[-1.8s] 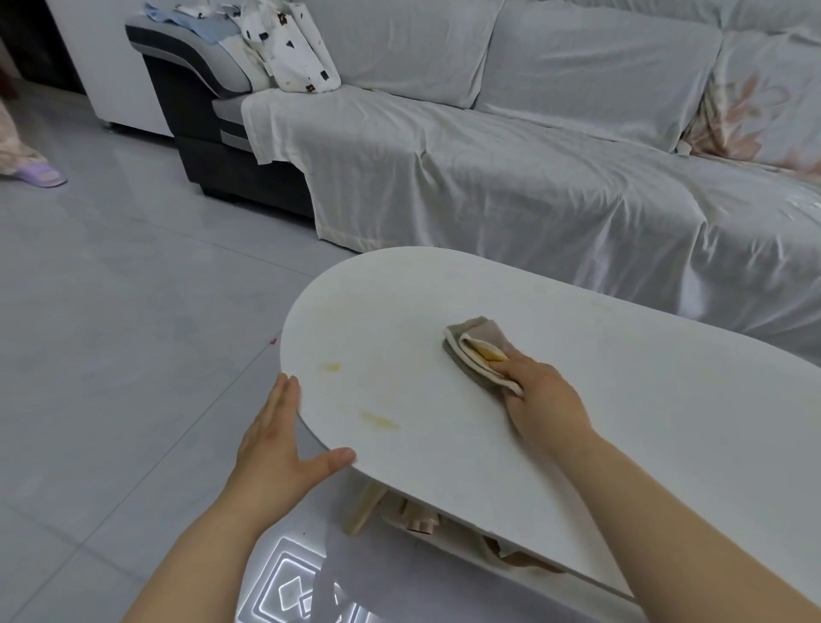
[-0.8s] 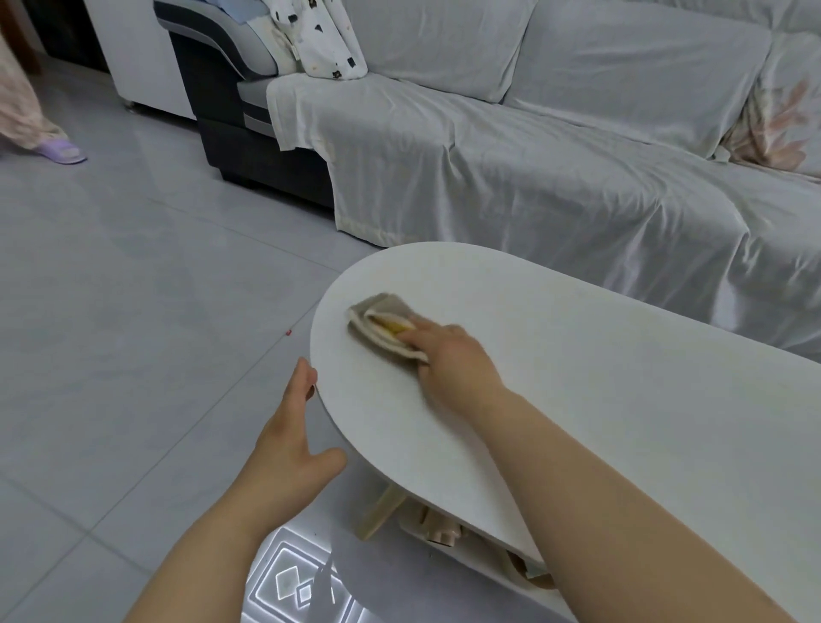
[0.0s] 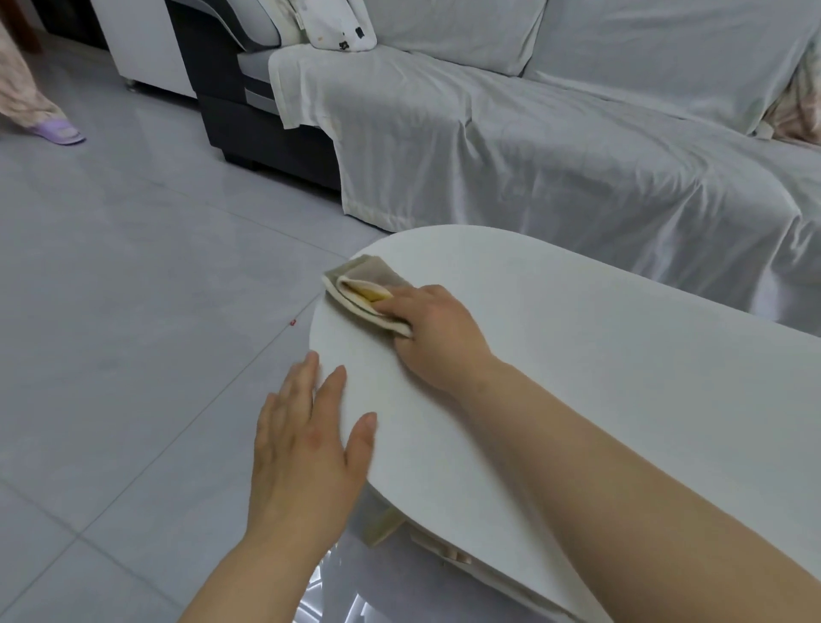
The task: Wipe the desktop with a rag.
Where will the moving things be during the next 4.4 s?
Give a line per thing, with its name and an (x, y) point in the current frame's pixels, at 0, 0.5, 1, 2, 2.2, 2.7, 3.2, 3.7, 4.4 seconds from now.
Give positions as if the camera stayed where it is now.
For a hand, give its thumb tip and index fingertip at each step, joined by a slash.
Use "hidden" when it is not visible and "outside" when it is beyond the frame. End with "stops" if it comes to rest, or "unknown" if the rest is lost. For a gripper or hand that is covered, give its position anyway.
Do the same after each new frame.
olive-beige rag: (366, 292) (579, 262) (464, 394) (740, 522) (737, 508) (752, 520) (531, 436) (413, 299) (399, 254)
left hand: (370, 400)/(336, 353) (376, 410)/(359, 345) (369, 403)/(357, 351) (366, 419)/(356, 369) (389, 428)/(382, 376) (433, 436)/(435, 381) (389, 413)/(359, 359) (396, 412)/(337, 346) (411, 424)/(341, 344)
right hand: (394, 324)/(368, 298) (597, 287)/(586, 273) (503, 461)/(472, 424) (766, 592)/(735, 521) (785, 576)/(739, 529) outside (541, 500)/(517, 416) (433, 326)/(409, 289) (423, 280)/(397, 250)

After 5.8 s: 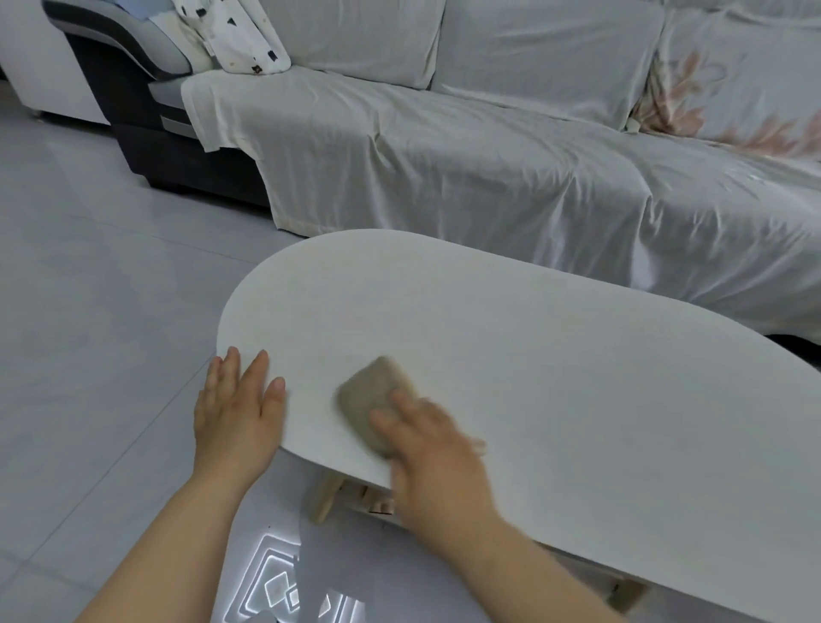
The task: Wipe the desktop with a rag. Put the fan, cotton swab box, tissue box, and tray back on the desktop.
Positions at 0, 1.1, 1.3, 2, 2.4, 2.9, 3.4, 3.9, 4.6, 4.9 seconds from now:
olive-beige rag: (377, 405) (687, 334) (557, 308) (662, 441) outside outside outside outside hidden hidden
beige bear-shaped fan: (388, 496) (388, 496) (388, 496) (388, 496) (388, 496) (388, 496) (388, 496) (388, 496) (388, 496) (384, 462)
pale green cotton swab box: (472, 519) (472, 519) (472, 519) (472, 519) (472, 519) (472, 519) (472, 519) (472, 519) (458, 482) (457, 478)
left hand: (271, 375)/(257, 345) (498, 428)/(470, 383) (505, 435)/(470, 384) (483, 426)/(473, 387) (484, 426)/(468, 394) (473, 426)/(468, 389) (473, 465)/(463, 421) outside/(397, 599) (370, 518)/(363, 499) (377, 493)/(355, 466)
right hand: (399, 457)/(370, 405) (671, 361)/(667, 332) (556, 334)/(537, 305) (644, 480)/(622, 426) outside/(809, 453) outside outside outside (465, 494)/(503, 472) (452, 493)/(491, 470)

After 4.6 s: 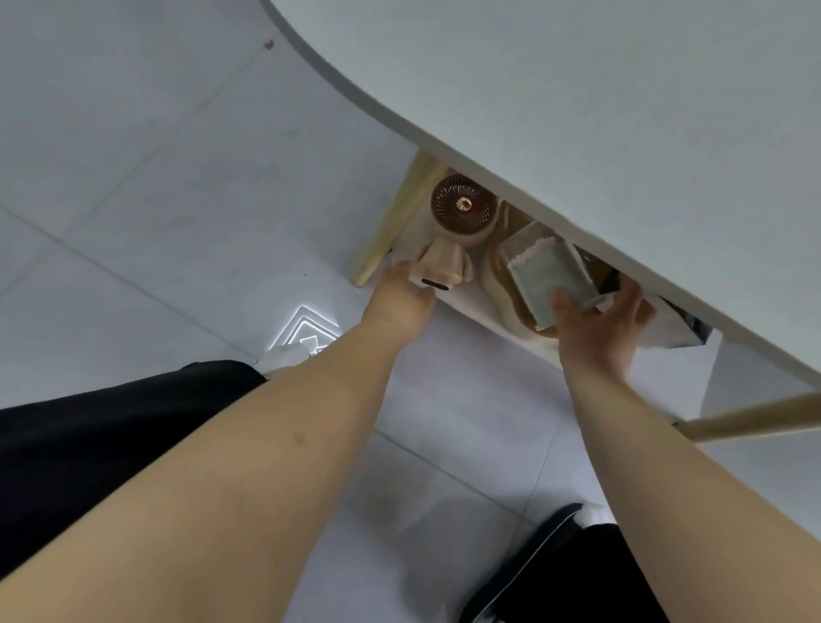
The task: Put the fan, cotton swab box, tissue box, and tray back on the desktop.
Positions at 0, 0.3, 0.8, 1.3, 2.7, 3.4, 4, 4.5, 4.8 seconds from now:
beige bear-shaped fan: (455, 229) (459, 223) (459, 239) (455, 365) outside outside outside outside outside
pale green cotton swab box: (548, 274) (547, 270) (553, 298) (567, 414) outside outside stops
left hand: (424, 286)/(418, 265) (437, 262)/(415, 227) (465, 269)/(430, 269) (463, 413)/(472, 417) outside outside outside (387, 201)/(378, 68) (472, 200)/(488, 22)
right hand: (556, 288)/(613, 278) (537, 283)/(593, 273) (536, 314)/(587, 302) (539, 437)/(566, 403) outside outside outside outside (612, 442)/(633, 400)

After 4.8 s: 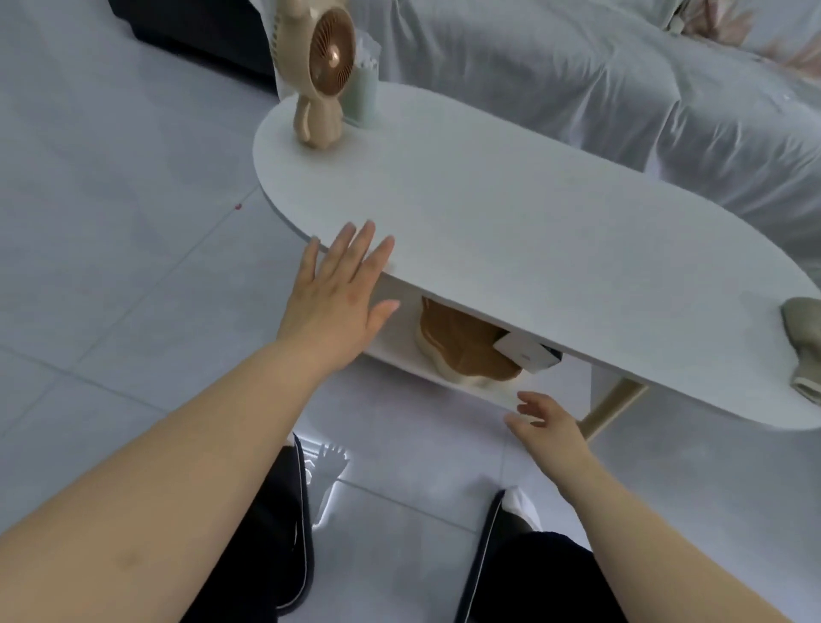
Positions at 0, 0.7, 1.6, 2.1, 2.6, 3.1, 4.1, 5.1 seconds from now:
dark green tissue pack: (529, 351) (504, 343) (553, 424) (723, 409) (733, 236) (711, 248) (707, 257) (707, 257)
amber flower-shaped tray: (464, 342) (464, 342) (464, 342) (464, 342) (464, 342) (464, 342) (464, 342) (496, 469)
left hand: (391, 292)/(384, 226) (377, 313)/(388, 246) (388, 321)/(394, 249) (477, 299)/(468, 254) (511, 289)/(499, 247) (508, 292)/(498, 249) (415, 360)/(397, 371) (440, 508)/(435, 522)
right hand: (502, 416)/(513, 392) (508, 325)/(534, 328) (553, 465)/(601, 412) (771, 477)/outside (733, 242)/(808, 232) (696, 245)/(793, 245) (500, 385)/(492, 405) (561, 502)/(550, 540)

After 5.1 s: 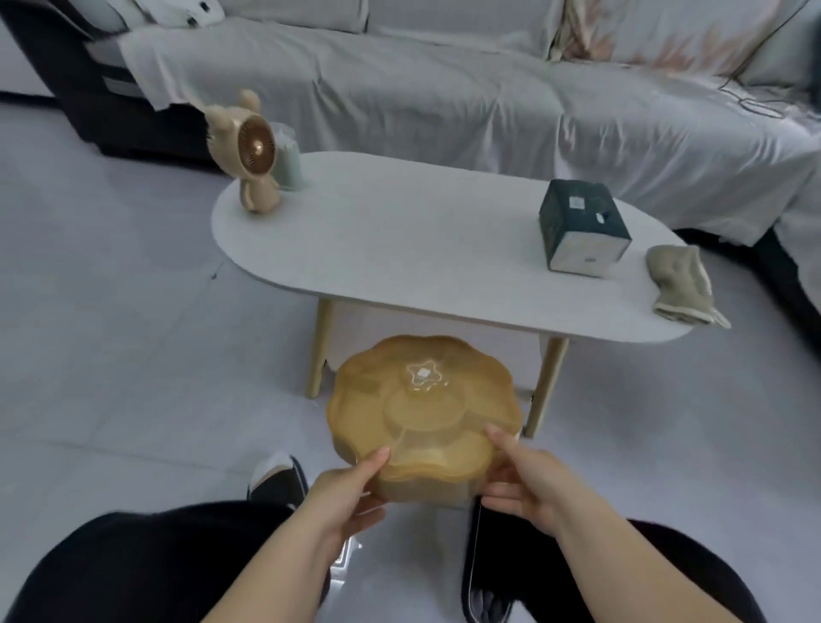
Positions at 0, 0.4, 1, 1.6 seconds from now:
amber flower-shaped tray: (425, 411) (448, 376) (460, 242) (463, 213)
left hand: (389, 448)/(392, 465) (387, 415)/(392, 431) (405, 254)/(412, 287) (413, 213)/(417, 234)
right hand: (479, 426)/(479, 457) (515, 411)/(505, 447) (505, 254)/(505, 278) (505, 219)/(506, 250)

